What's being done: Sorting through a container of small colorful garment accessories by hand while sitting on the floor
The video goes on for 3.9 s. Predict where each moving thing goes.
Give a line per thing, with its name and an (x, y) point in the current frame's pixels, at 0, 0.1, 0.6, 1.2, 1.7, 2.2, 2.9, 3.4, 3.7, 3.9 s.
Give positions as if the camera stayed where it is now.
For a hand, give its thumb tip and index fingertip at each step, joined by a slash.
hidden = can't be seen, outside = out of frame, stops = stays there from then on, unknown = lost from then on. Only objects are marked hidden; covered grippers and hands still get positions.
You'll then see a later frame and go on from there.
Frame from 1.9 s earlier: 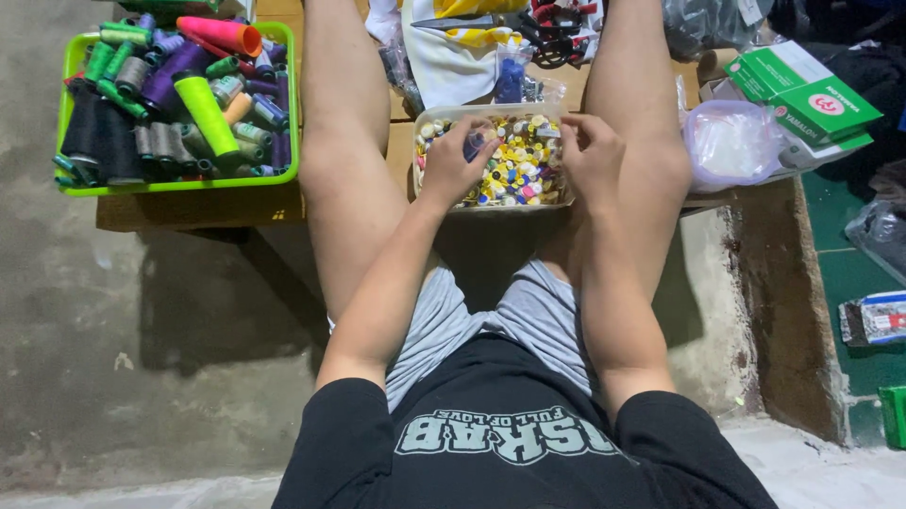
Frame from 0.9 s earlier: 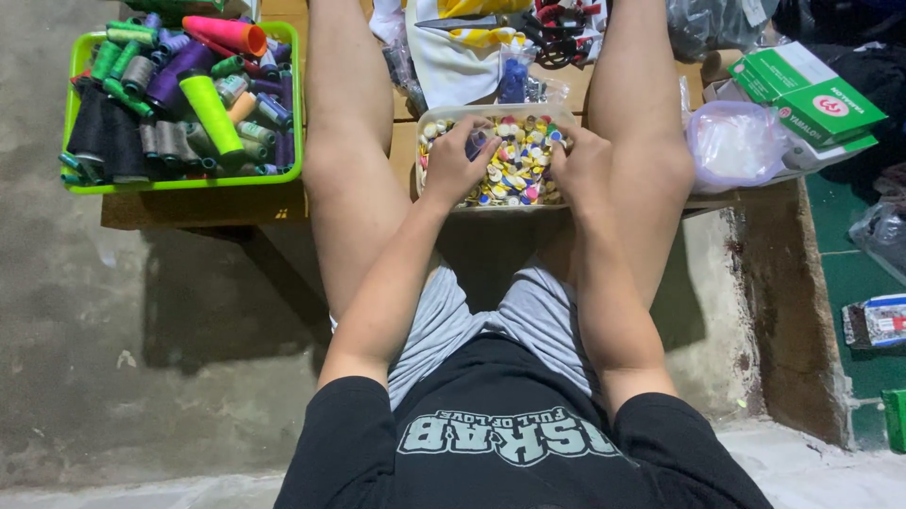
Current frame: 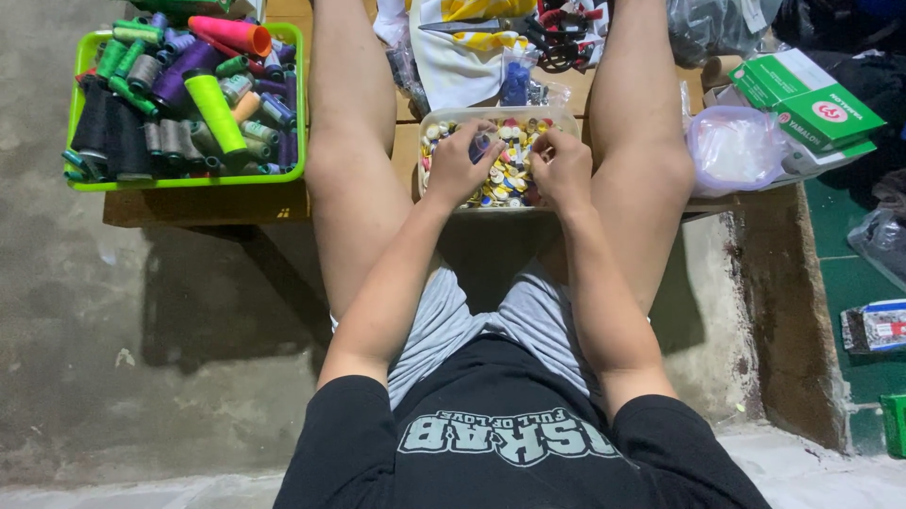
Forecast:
small clear bag of blue buttons: (480, 146) (481, 147) (482, 151) (525, 138) (575, 133) (573, 138) (564, 140) (556, 142) stops
left hand: (504, 143)/(498, 129) (506, 146)/(500, 131) (499, 146)/(489, 107) (521, 142)/(522, 122) (521, 196)/(544, 164) (488, 152)/(498, 139) (492, 159)/(499, 151) (501, 164)/(498, 156) (494, 167)/(503, 158) (512, 170)/(509, 158)
right hand: (533, 154)/(535, 149) (530, 142)/(532, 136) (512, 144)/(508, 129) (515, 140)/(520, 125) (552, 122)/(565, 117) (553, 129)/(561, 134) (545, 132)/(547, 130) (537, 142)/(542, 132) stops

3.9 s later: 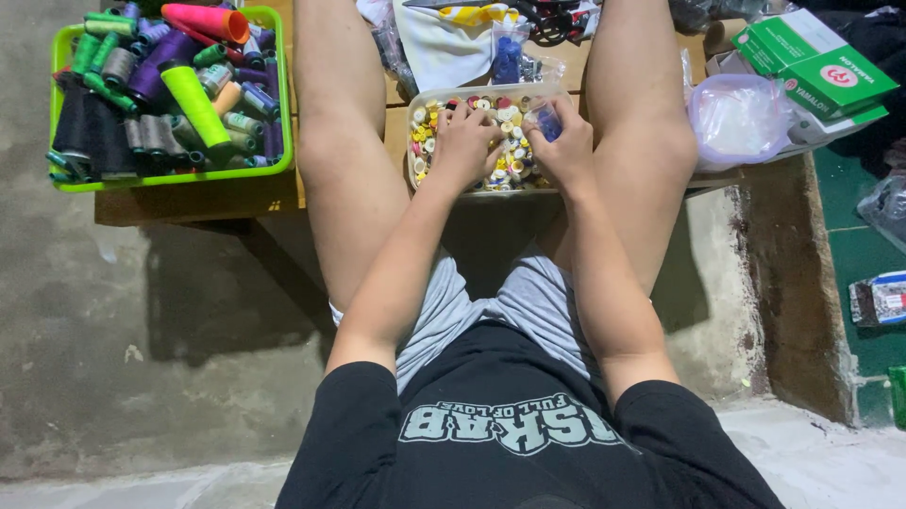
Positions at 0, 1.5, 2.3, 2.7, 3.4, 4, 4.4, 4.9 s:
small clear bag of blue buttons: (546, 122) (522, 138) (548, 125) (544, 123) (527, 133) (518, 139) (551, 119) (546, 117)
left hand: (505, 152)/(502, 139) (505, 128)/(506, 126) (469, 134)/(479, 126) (468, 139)/(474, 134) (477, 125)/(480, 119) (506, 138)/(510, 128) (485, 136)/(489, 123) (486, 140)/(483, 137)
right hand: (528, 122)/(533, 111) (507, 152)/(511, 129) (527, 113)/(536, 125) (522, 115)/(527, 122) (506, 143)/(517, 120) (507, 155)/(511, 133) (528, 109)/(545, 120) (522, 120)/(541, 110)

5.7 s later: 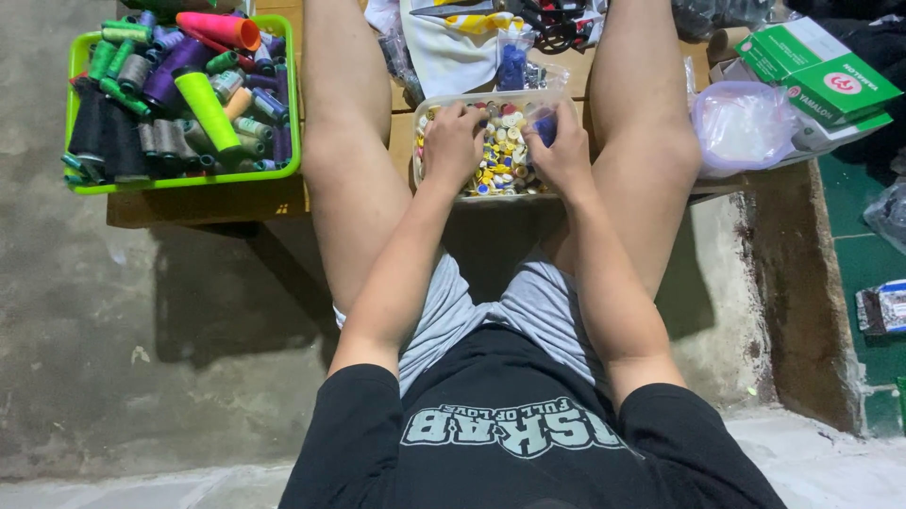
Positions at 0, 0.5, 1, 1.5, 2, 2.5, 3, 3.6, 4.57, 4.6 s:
small clear bag of blue buttons: (544, 126) (526, 142) (526, 147) (538, 132) (549, 128) (547, 126) (547, 126) (537, 131) (554, 124) (557, 123)
left hand: (481, 131)/(485, 120) (499, 124)/(495, 120) (517, 143)/(517, 145) (496, 153)/(493, 134) (502, 148)/(508, 134) (496, 142)/(493, 121) (507, 132)/(501, 121) (501, 117)/(495, 112) (469, 115)/(464, 109) (459, 116)/(452, 109)
right hand: (524, 125)/(539, 113) (513, 150)/(518, 129) (511, 158)/(515, 138) (517, 130)/(534, 133) (527, 120)/(546, 128) (522, 117)/(540, 125) (524, 121)/(536, 123) (514, 132)/(530, 128) (529, 112)/(527, 123) (535, 109)/(531, 121)

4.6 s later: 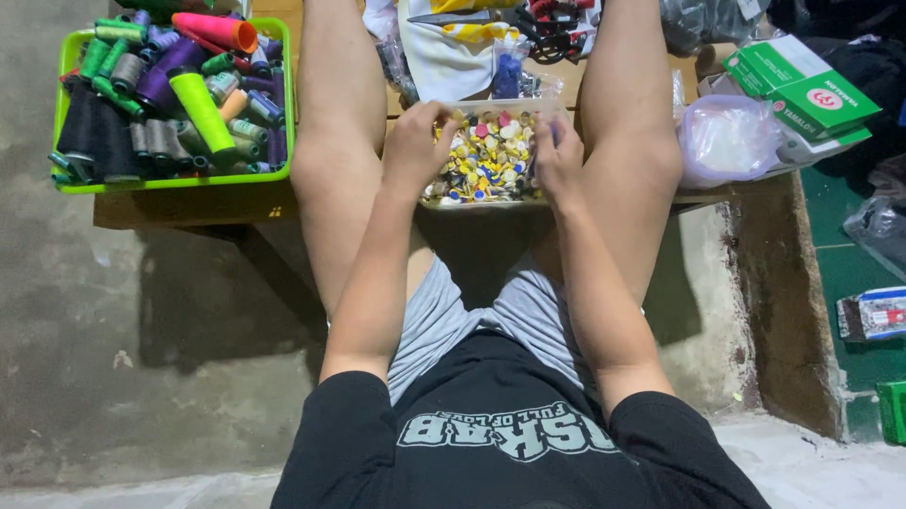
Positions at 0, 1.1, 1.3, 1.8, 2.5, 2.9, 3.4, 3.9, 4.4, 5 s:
small clear bag of blue buttons: (553, 133) (554, 135) (556, 134) (555, 131) (552, 135) (544, 138) (525, 149) (523, 151) (528, 148) (512, 150)
left hand: (458, 124)/(451, 117) (492, 150)/(497, 138) (517, 142)/(522, 132) (515, 147)/(509, 138) (517, 144)/(513, 134) (510, 139)/(512, 128) (505, 132)/(506, 122) (517, 139)/(520, 143) (521, 143)/(525, 130) (505, 146)/(510, 136)
right hand: (533, 119)/(529, 131) (535, 116)/(539, 130) (538, 115)/(543, 128) (538, 117)/(540, 132) (531, 116)/(537, 133) (520, 120)/(536, 127) (505, 155)/(515, 140) (509, 157)/(513, 138) (506, 159)/(519, 139) (510, 140)/(517, 123)

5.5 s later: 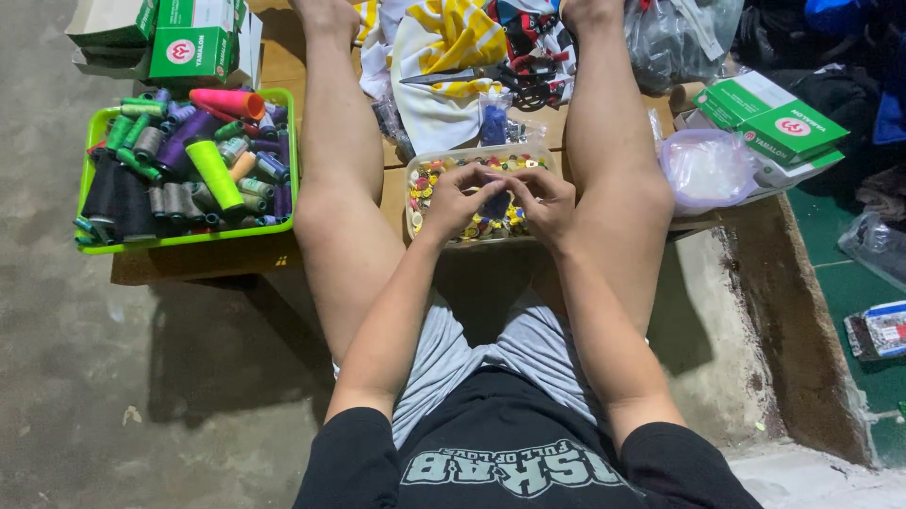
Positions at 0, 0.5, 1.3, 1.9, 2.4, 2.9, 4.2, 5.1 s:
small clear bag of blue buttons: (495, 199) (491, 197) (496, 188) (506, 181) (515, 188) (516, 191) (539, 179) (536, 180)
left hand: (503, 181)/(502, 174) (492, 174)/(498, 170) (492, 174)/(495, 166) (500, 175)/(497, 155) (510, 191)/(503, 191) (506, 189)/(509, 186) (444, 177)/(462, 164) (463, 190)/(463, 187)
right hand: (504, 174)/(505, 172) (511, 172)/(509, 173) (503, 174)/(508, 163) (498, 185)/(504, 165) (501, 193)/(506, 172) (497, 192)/(505, 182) (511, 169)/(524, 174) (504, 169)/(522, 176)

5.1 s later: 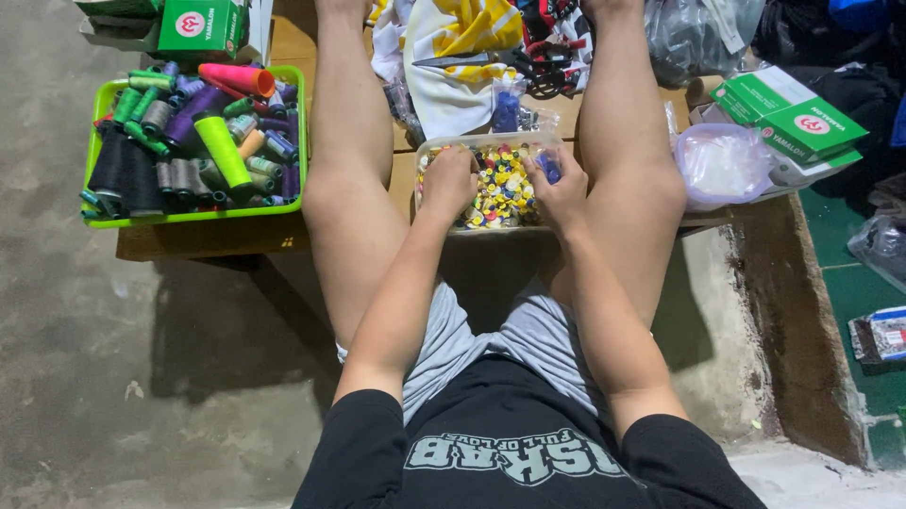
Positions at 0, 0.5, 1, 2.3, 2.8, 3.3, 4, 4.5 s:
small clear bag of blue buttons: (548, 167) (519, 171) (516, 180) (553, 159) (552, 161) (548, 162) (532, 172) (521, 175)
left hand: (472, 176)/(472, 173) (497, 160)/(497, 147) (501, 167)/(500, 164) (509, 176)/(503, 169) (517, 183)/(513, 178) (500, 150)/(503, 146) (497, 155)/(500, 163) (503, 160)/(499, 165)
right hand: (516, 155)/(534, 163) (501, 178)/(516, 157) (501, 192)/(506, 164) (542, 150)/(548, 146) (538, 150)/(545, 148) (536, 154)/(542, 154) (511, 166)/(519, 159) (505, 178)/(511, 166)

